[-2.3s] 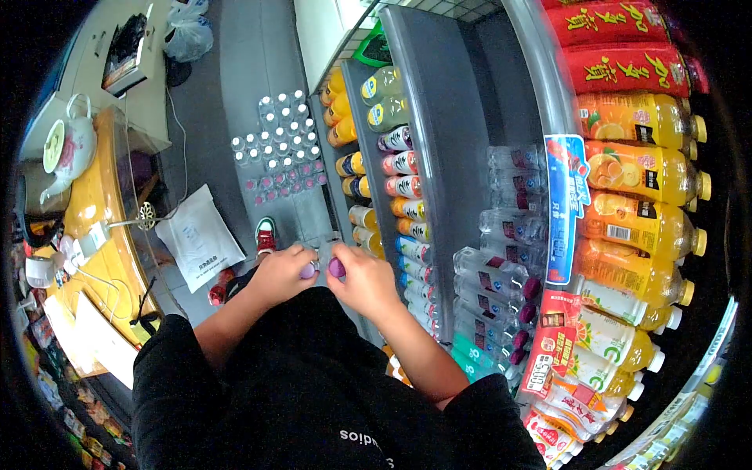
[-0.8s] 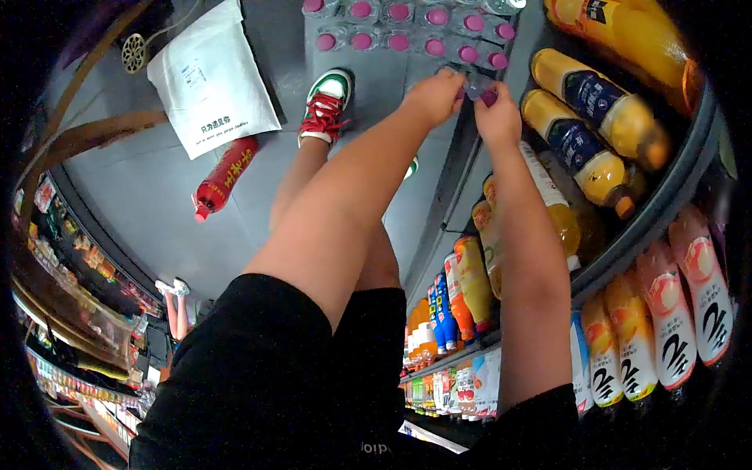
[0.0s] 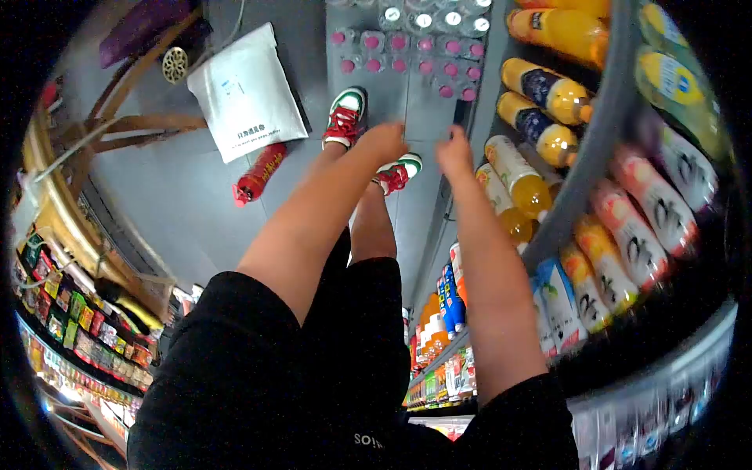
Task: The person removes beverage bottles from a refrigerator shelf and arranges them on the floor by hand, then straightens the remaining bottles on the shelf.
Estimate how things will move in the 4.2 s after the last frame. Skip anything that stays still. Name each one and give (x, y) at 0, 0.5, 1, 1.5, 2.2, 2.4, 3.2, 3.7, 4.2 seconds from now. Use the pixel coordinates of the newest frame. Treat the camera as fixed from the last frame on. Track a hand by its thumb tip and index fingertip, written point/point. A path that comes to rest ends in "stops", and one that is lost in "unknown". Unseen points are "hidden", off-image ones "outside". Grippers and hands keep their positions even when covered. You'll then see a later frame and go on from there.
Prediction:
purple-capped clear bottle: hidden hidden hidden (674, 432) hidden hidden (420, 101) (418, 88) (421, 87)
purple-capped clear bottle: hidden hidden hidden hidden hidden hidden (387, 103) (398, 88) (398, 85)
left hand: (405, 148)/(399, 133) (488, 226)/(496, 192) unknown
right hand: (436, 142)/(449, 129) (598, 378)/(622, 343) unknown

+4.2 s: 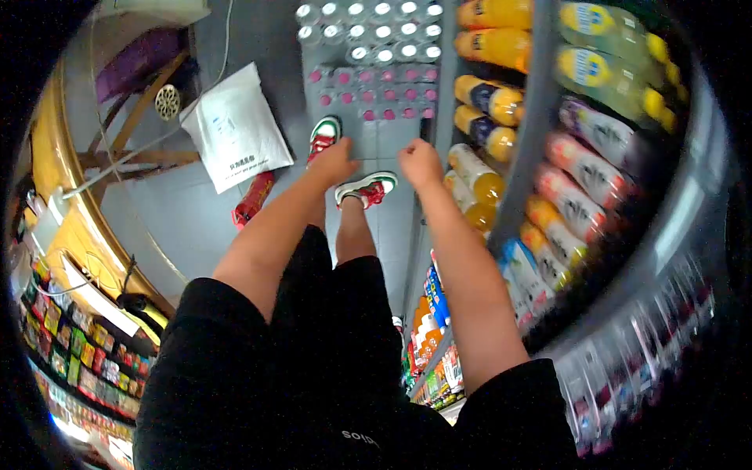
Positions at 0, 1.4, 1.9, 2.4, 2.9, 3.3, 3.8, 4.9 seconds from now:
purple-capped clear bottle: hidden hidden hidden (679, 331) (673, 432) (390, 170) (338, 126) (351, 118)
purple-capped clear bottle: hidden hidden hidden (703, 314) hidden (273, 161) (315, 132) (331, 119)
left hand: (354, 162)/(348, 145) (700, 318)/(720, 305) (692, 318)/(717, 321) (699, 328)/(716, 317) unknown
right hand: (404, 150)/(409, 150) (722, 294)/(718, 310) (719, 303)/(717, 306) (679, 332)/(689, 332) unknown

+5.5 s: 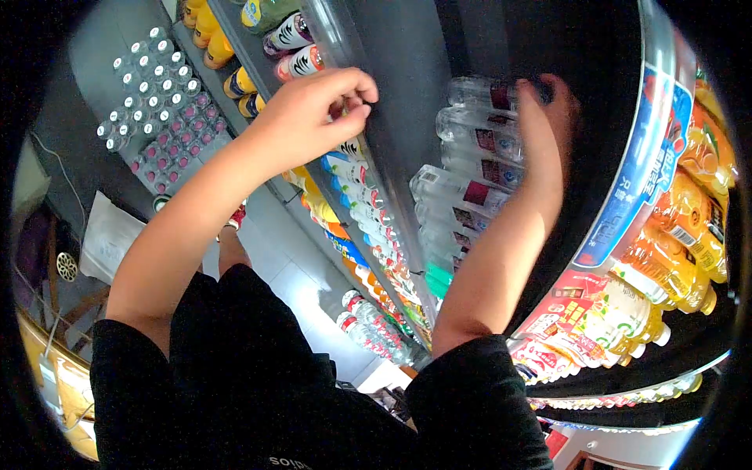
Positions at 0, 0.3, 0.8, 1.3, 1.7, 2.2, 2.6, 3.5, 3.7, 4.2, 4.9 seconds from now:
purple-capped clear bottle: (488, 94) (488, 94) (488, 89) (452, 61) (380, 37) (138, 193) (168, 242) (218, 150) stops
purple-capped clear bottle: hidden hidden hidden hidden (438, 117) (343, 139) (233, 205) (228, 139) stops
left hand: (359, 114)/(364, 99) (372, 123)/(377, 109) (363, 96)/(372, 80) (441, 62)/(499, 25) (379, 76)/(389, 18) (127, 231)/(101, 182) (179, 249)/(156, 230) (226, 150)/(206, 150) (224, 148)/(204, 148) (225, 164)/(205, 160) (255, 157)/(254, 141)
right hand: (524, 78)/(541, 80) (544, 79)/(552, 83) (534, 68)/(549, 64) (462, 76)/(476, 44) (429, 160)/(440, 154) (375, 244)/(411, 255) (238, 213)/(241, 205) (227, 143)/(229, 134) (223, 141)/(226, 134) (232, 148)/(234, 139) (305, 172)/(310, 165)

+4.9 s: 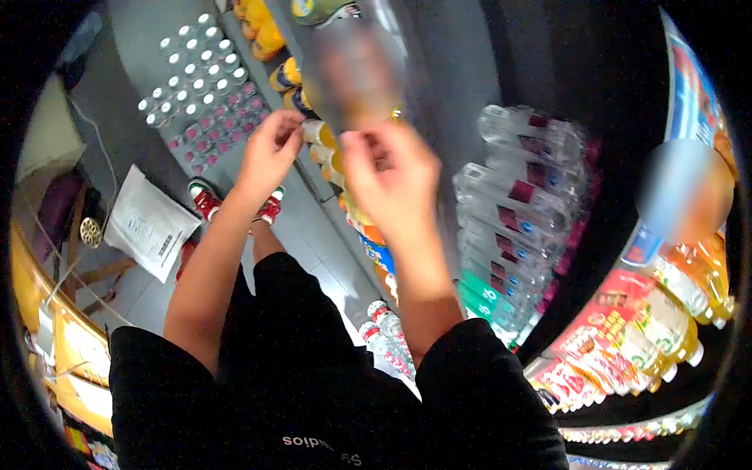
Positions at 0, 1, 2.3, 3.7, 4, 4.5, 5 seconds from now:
purple-capped clear bottle: (531, 127) (505, 101) (154, 217) (231, 163) stops
purple-capped clear bottle: hidden (554, 128) (260, 167) (245, 151) stops
left hand: (298, 135)/(299, 120) (501, 129)/(509, 78) (165, 224)/(151, 198) (240, 164)/(219, 164) (238, 183)/(222, 180) (195, 171)/(192, 168) (217, 169)/(217, 164)
right hand: (351, 140)/(357, 135) (582, 105)/(586, 111) (274, 182)/(287, 167) (242, 155)/(250, 148) (241, 170)/(242, 162) (244, 108)/(249, 100) (562, 82)/(571, 90)

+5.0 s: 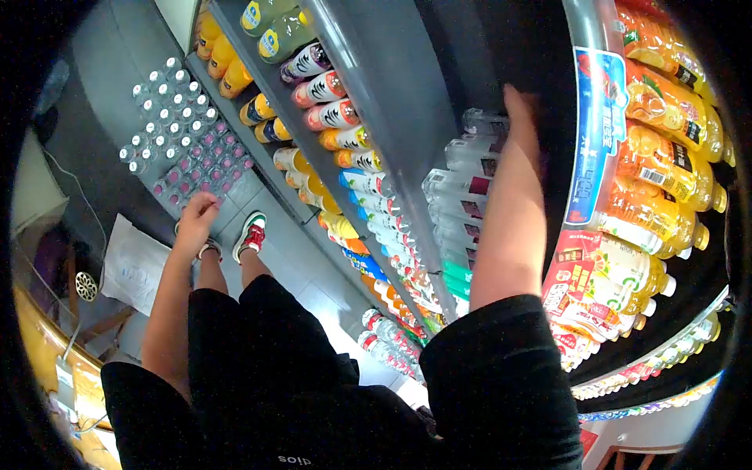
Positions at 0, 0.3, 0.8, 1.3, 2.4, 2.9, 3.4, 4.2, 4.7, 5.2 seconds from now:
purple-capped clear bottle: (489, 122) (491, 120) (495, 117) (359, 110) (212, 248) (203, 214) stops
purple-capped clear bottle: hidden hidden hidden hidden hidden hidden hidden (489, 224) (507, 222) (455, 270)
purple-capped clear bottle: hidden hidden hidden hidden hidden hidden hidden (483, 247) (498, 243) (483, 276)
left hand: (215, 207)/(213, 203) (218, 216)/(217, 212) (235, 198)/(234, 191) (254, 182)/(278, 164) (207, 243)/(212, 247) (199, 218)/(207, 215) (214, 230)/(217, 230) (446, 222)/(452, 202) (517, 231)/(524, 205) (458, 287)/(456, 276)
right hand: (503, 86)/(512, 90) (505, 91)/(513, 93) (501, 90)/(508, 88) (355, 174)/(368, 167) (217, 256)/(218, 243) (203, 216)/(206, 210) (215, 224)/(219, 214) (487, 250)/(500, 242) (514, 239)/(540, 224) (479, 274)/(504, 273)

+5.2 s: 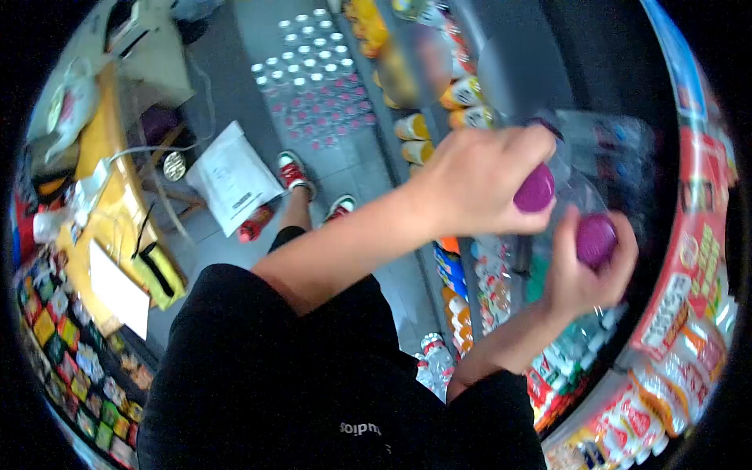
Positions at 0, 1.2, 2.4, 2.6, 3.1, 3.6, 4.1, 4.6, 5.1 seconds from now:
purple-capped clear bottle: (539, 164) (319, 225) (321, 213) (327, 194) (355, 143) (358, 138) (357, 139) (357, 139) hidden
purple-capped clear bottle: (580, 214) (370, 226) (367, 210) (366, 183) (369, 136) (369, 133) (371, 134) (371, 134) hidden
purple-capped clear bottle: hidden hidden hidden hidden hidden hidden hidden (600, 270) (605, 299)
left hand: (541, 204)/(538, 157) (328, 240)/(310, 226) (329, 226)/(313, 207) (339, 205)/(325, 195) (364, 152)/(353, 146) (366, 144)/(353, 136) (352, 162)/(348, 154) (575, 252)/(587, 221) (602, 282)/(618, 247)
right hand: (576, 207)/(611, 214) (375, 239)/(384, 223) (367, 221)/(376, 207) (370, 193)/(376, 179) (370, 143)/(373, 132) (369, 138)/(373, 126) (370, 162)/(378, 149) (544, 292)/(555, 290) (601, 287)/(619, 291)

